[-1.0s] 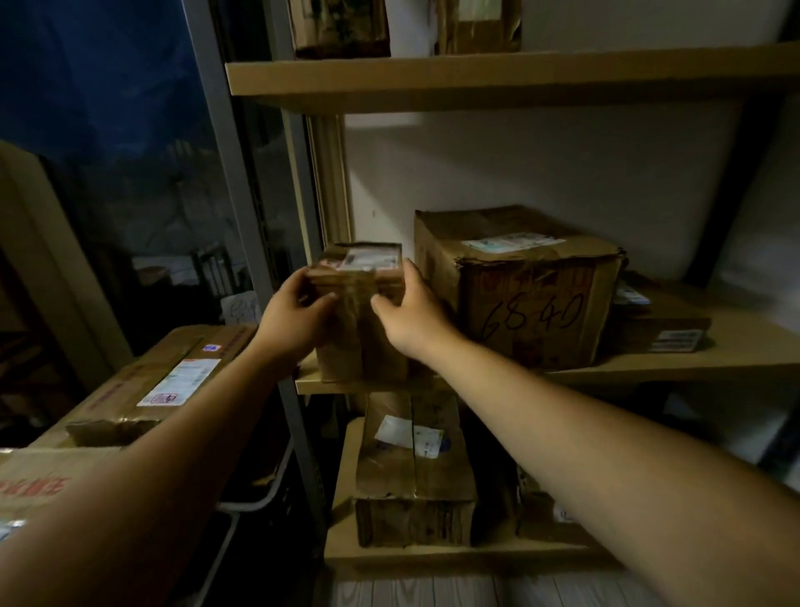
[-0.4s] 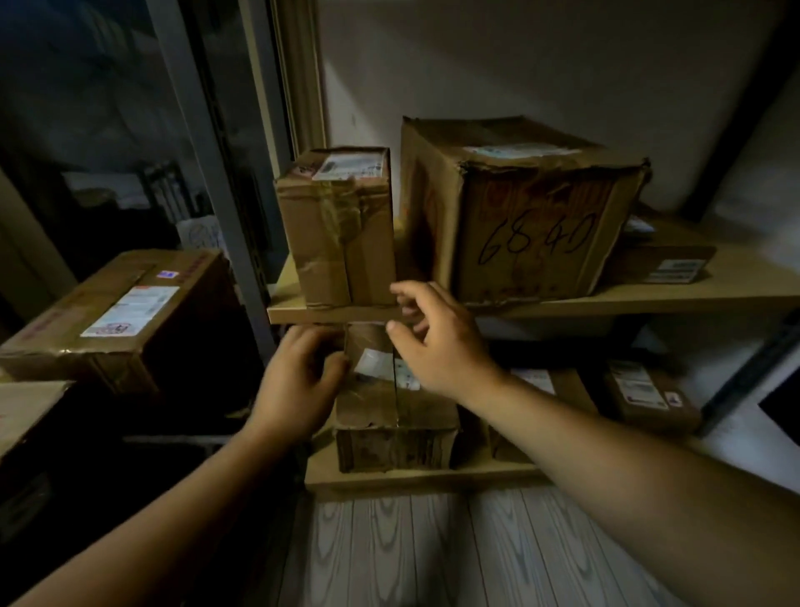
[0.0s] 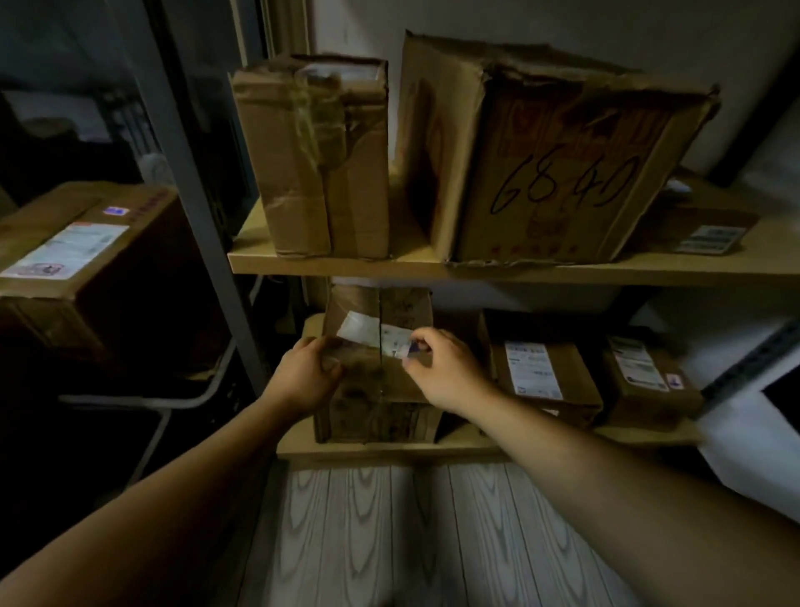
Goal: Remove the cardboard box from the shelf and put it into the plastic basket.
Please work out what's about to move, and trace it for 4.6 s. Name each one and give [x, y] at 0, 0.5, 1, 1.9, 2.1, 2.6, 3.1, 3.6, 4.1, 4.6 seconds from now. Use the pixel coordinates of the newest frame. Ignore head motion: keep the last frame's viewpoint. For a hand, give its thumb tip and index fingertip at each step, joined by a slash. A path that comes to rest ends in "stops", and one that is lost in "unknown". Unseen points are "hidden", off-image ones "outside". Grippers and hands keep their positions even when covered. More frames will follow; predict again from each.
worn taped cardboard box with torn label: [378, 363] [383, 369] [381, 363] [365, 371] [350, 366] stops
cardboard box with white label and 0104 sticker: [540, 375] [540, 375] [540, 375] [540, 375] [540, 375] [552, 369] [535, 355] [522, 375] [508, 369] [508, 369]
left hand: [348, 360]/[340, 336] [346, 377]/[336, 373] [347, 437]/[318, 404] [401, 369]/[374, 331] [482, 369]/[468, 334] [529, 394]/[516, 368] [520, 402]/[505, 364] [531, 370]/[507, 336] [639, 384]/[617, 345] [639, 389]/[632, 388]
right hand: [403, 355]/[403, 333] [412, 383]/[443, 361] [429, 431]/[449, 400] [469, 380]/[472, 353] [548, 373]/[556, 354] [568, 390]/[581, 375] [565, 395]/[580, 369] [583, 371]/[590, 355] [658, 377]/[658, 365] [672, 391]/[678, 386]

